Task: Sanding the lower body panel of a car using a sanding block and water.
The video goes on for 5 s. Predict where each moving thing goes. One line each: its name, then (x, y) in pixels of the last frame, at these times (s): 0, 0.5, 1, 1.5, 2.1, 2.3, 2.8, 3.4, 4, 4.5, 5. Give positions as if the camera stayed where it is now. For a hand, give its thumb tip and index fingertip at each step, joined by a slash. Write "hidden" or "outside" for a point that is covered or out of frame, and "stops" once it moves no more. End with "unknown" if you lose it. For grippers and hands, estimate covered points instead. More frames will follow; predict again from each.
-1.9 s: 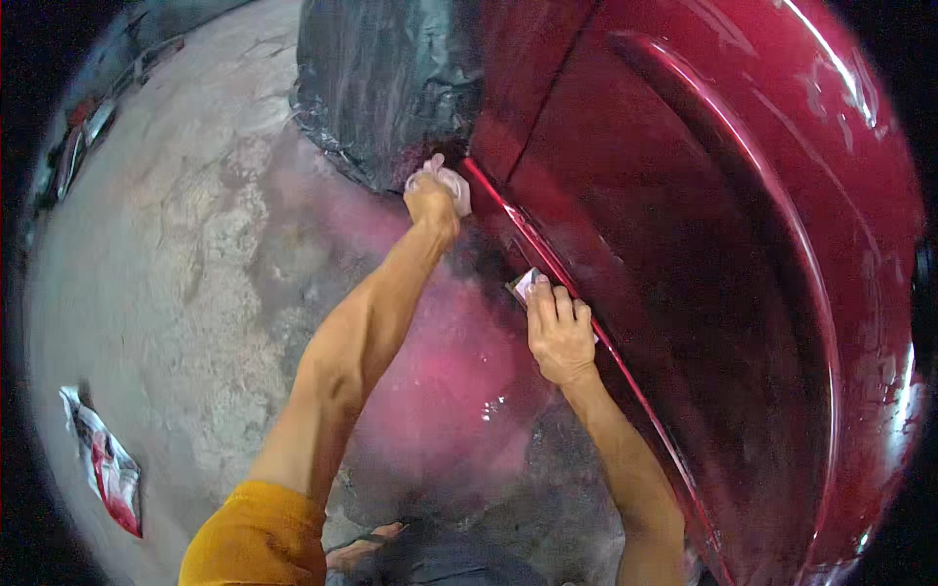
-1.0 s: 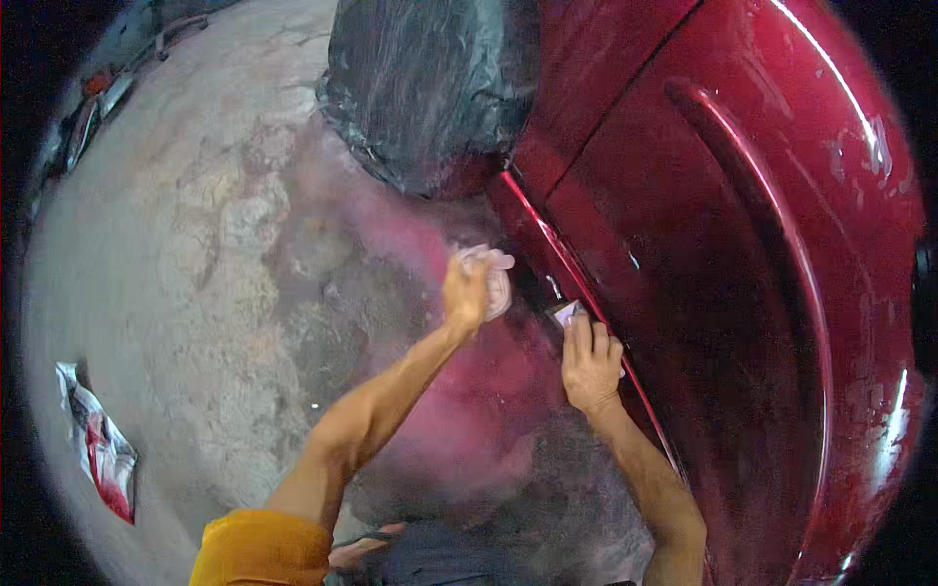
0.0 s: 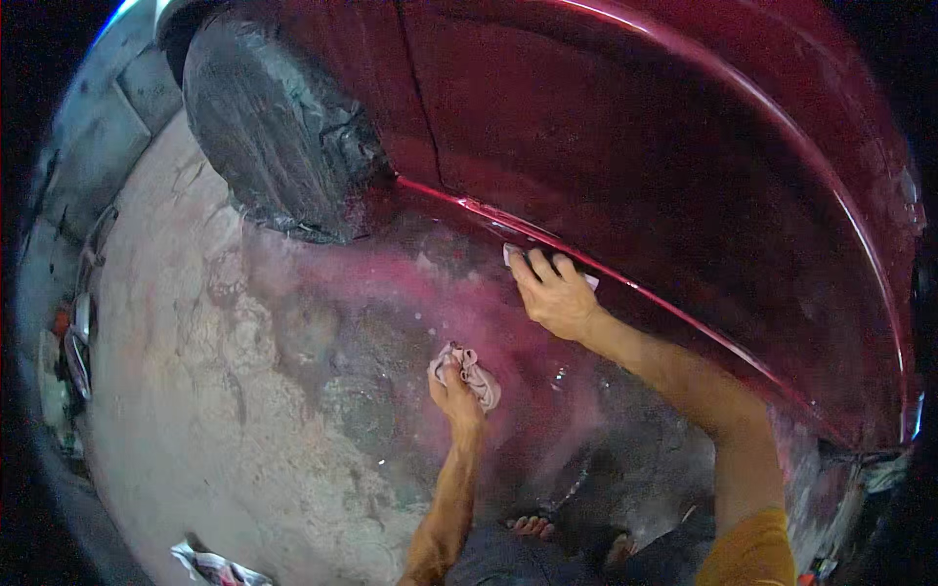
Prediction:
pink cloth rag: (466, 377) (423, 391) (437, 313) (465, 225) (507, 256) (537, 299) (572, 341) (703, 407) (676, 435) (738, 475) (732, 544)
pink sanding block with dark sandpaper: (547, 268) (590, 284) (664, 327) (686, 338) (700, 352) (657, 325) (764, 476) (726, 544) outside (720, 526) (750, 578)
left hand: (448, 360)/(453, 353) (401, 375)/(412, 366) (416, 291)/(423, 282) (451, 208)/(459, 204) (504, 239)/(514, 233) (533, 275)/(540, 266) (577, 319)/(578, 313) (720, 398)/(712, 385) (692, 425)/(686, 419) (749, 469)/(746, 457) (730, 548)/(738, 531)
right hand: (515, 289)/(507, 261) (569, 299)/(567, 274) (637, 338)/(639, 316) (650, 348)/(653, 326) (676, 372)/(678, 349) (635, 343)/(640, 322) (757, 487)/(775, 466) (729, 540)/(725, 539) outside/(746, 575) (720, 528)/(724, 523) (762, 584)/(759, 571)

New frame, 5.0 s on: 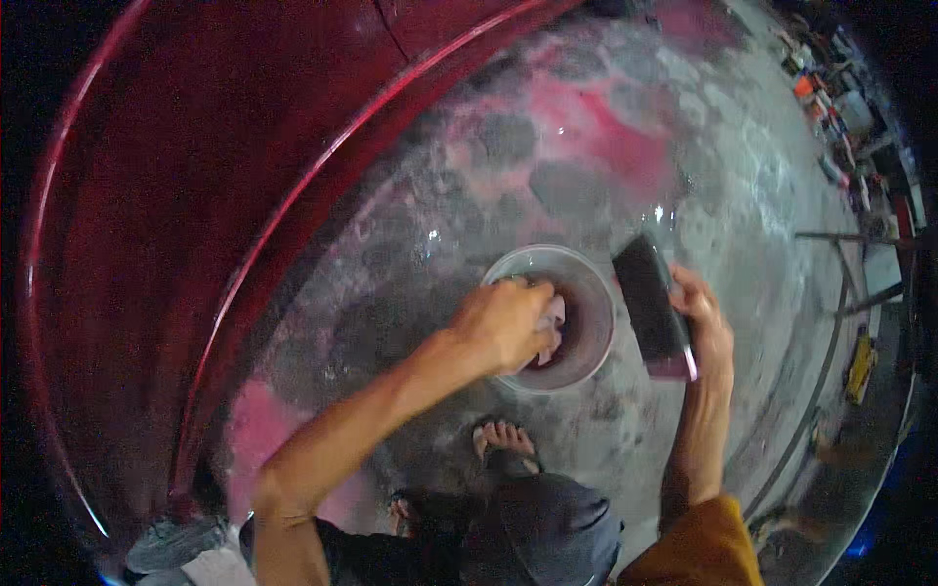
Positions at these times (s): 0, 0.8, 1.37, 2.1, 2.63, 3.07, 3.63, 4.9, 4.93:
pink cloth rag: (545, 325) (543, 328) (555, 309) (490, 291) (377, 351) (361, 369) (431, 307) (502, 268) (502, 268)
pink sanding block with dark sandpaper: (654, 308) (637, 338) (646, 337) (640, 354) (649, 364) (644, 360) (665, 266) (653, 357) (656, 354)
left hand: (545, 336)/(535, 303) (556, 324)/(550, 308) (570, 309)/(559, 286) (510, 267)/(502, 245) (349, 330)/(360, 318) (328, 352)/(341, 331) (398, 266)/(413, 247) (493, 230)/(509, 226) (495, 228)/(509, 226)
right hand: (684, 298)/(669, 268) (665, 319)/(633, 308) (673, 319)/(638, 307) (671, 339)/(634, 329) (674, 345)/(634, 325) (675, 344)/(627, 321) (684, 231)/(632, 232) (685, 346)/(649, 326) (686, 342)/(649, 324)

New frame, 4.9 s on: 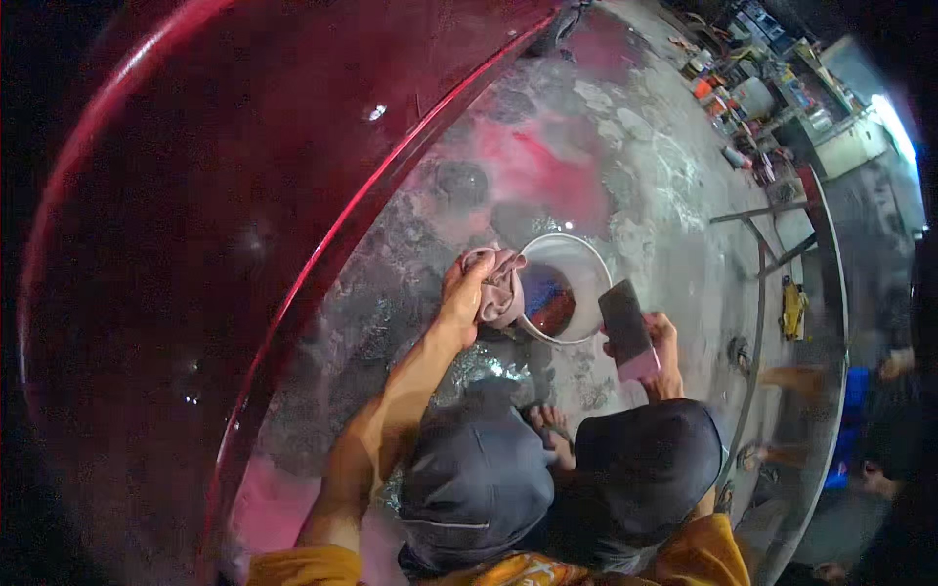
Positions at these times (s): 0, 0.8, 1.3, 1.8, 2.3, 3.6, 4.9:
pink cloth rag: (497, 286) (503, 296) (467, 294) (456, 221) (466, 161) (492, 12) (470, 69)
pink sanding block with dark sandpaper: (629, 331) (609, 257) (587, 228) (611, 238) (606, 214) (644, 273) (636, 244)
left hand: (489, 253)/(496, 250) (491, 263)/(501, 258) (471, 266)/(479, 265) (456, 189)/(462, 198) (466, 132)/(465, 138) (513, 36)/(513, 29) (491, 79)/(489, 69)
right hand: (650, 316)/(617, 310) (609, 236)/(597, 238) (590, 213)/(573, 216) (626, 221)/(601, 215) (614, 196)/(595, 199) (667, 269)/(642, 267) (653, 233)/(629, 232)

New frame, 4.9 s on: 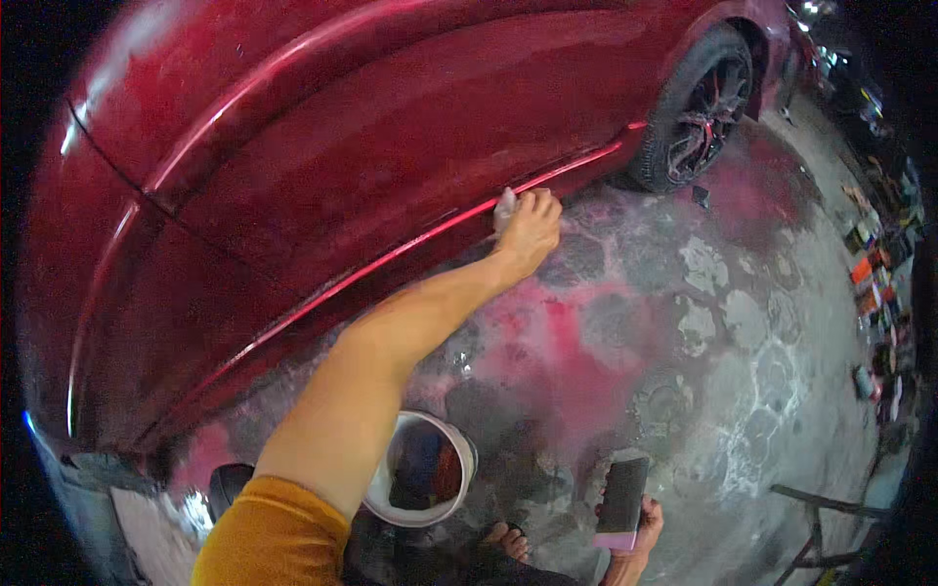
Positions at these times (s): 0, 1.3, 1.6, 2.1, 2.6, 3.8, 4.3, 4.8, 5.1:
pink cloth rag: (507, 211) (338, 390) (342, 401) (343, 415) (364, 407) (398, 419) (395, 420) stops
pink sanding block with dark sandpaper: (621, 501) (438, 475) (446, 469) (433, 468) (427, 473) (623, 158) (612, 171) (612, 159) (561, 205)
left hand: (533, 229)/(535, 214) (337, 409)/(348, 382) (349, 416)/(353, 389) (349, 406)/(351, 392) (370, 393)/(372, 381) (408, 435)/(404, 406) (405, 440)/(405, 412) (397, 435)/(399, 410) (396, 427)/(391, 406)
right hand: (651, 501)/(629, 482) (422, 474)/(426, 461) (438, 463)/(445, 455) (429, 459)/(432, 446) (421, 470)/(425, 455) (622, 141)/(623, 146) (623, 153)/(644, 163) (619, 144)/(624, 146) (571, 185)/(577, 187)

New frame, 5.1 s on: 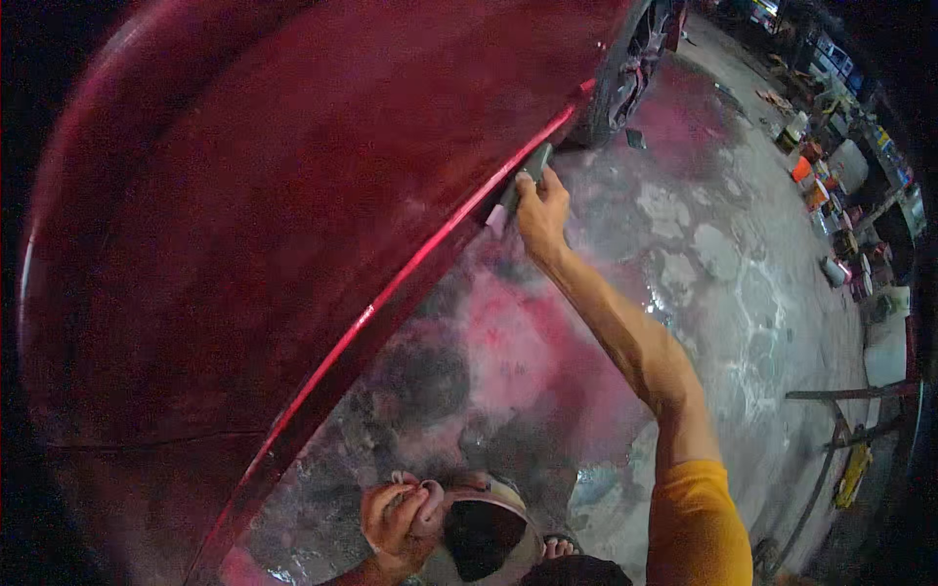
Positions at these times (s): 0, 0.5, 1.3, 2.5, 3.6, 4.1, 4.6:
pink cloth rag: (422, 504) (427, 501) (437, 492) (450, 489) (447, 491) (435, 496) (442, 486)
pink sanding block with dark sandpaper: (519, 188) (457, 256) (441, 294) (515, 209) (594, 138) (518, 211) (388, 342)
left hand: (433, 504)/(421, 492) (444, 508)/(429, 493) (452, 503)/(443, 480) (456, 501)/(443, 478) (455, 504)/(442, 482) (452, 506)/(437, 477) (454, 496)/(438, 473)
right hand: (527, 163)/(532, 162) (459, 246)/(491, 218) (447, 278)/(480, 252) (490, 209)/(508, 204) (605, 104)/(607, 108) (534, 188)/(540, 183) (396, 327)/(429, 300)

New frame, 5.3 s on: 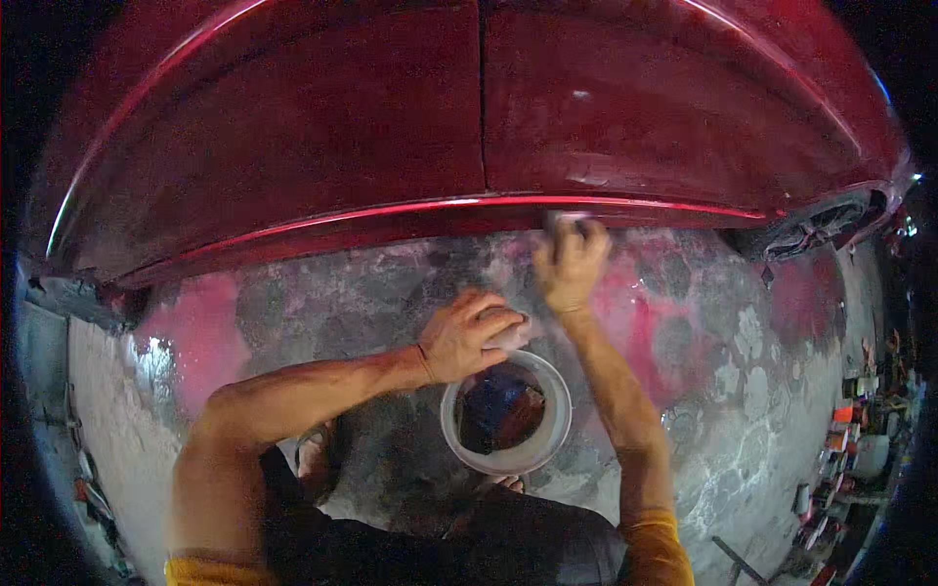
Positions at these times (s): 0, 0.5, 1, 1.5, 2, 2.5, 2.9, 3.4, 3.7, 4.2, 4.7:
pink cloth rag: (507, 333) (537, 235) (333, 244) (444, 225) (310, 251) (315, 234) (337, 223) (311, 249) (304, 290) (302, 261) (223, 252)
pink sanding block with dark sandpaper: (566, 231) (597, 237) (591, 267) (555, 238) (393, 233) (399, 223) (439, 227) (424, 234) (421, 232) (438, 234) (290, 245)
left hand: (505, 350)/(518, 317) (550, 276)/(557, 261) (349, 262)/(355, 248) (462, 253)/(471, 238) (313, 251)/(289, 237) (301, 231)/(300, 229) (379, 246)/(387, 229) (315, 246)/(300, 233) (308, 287)/(294, 273) (288, 255)/(288, 254) (196, 253)/(207, 256)
right hand: (556, 241)/(575, 219) (576, 238)/(604, 230) (586, 263)/(613, 252) (545, 252)/(555, 228) (402, 247)/(378, 230) (405, 234)/(383, 223) (451, 234)/(425, 223) (414, 250)/(403, 231) (411, 245)/(396, 227) (445, 247)/(425, 232) (288, 265)/(272, 248)

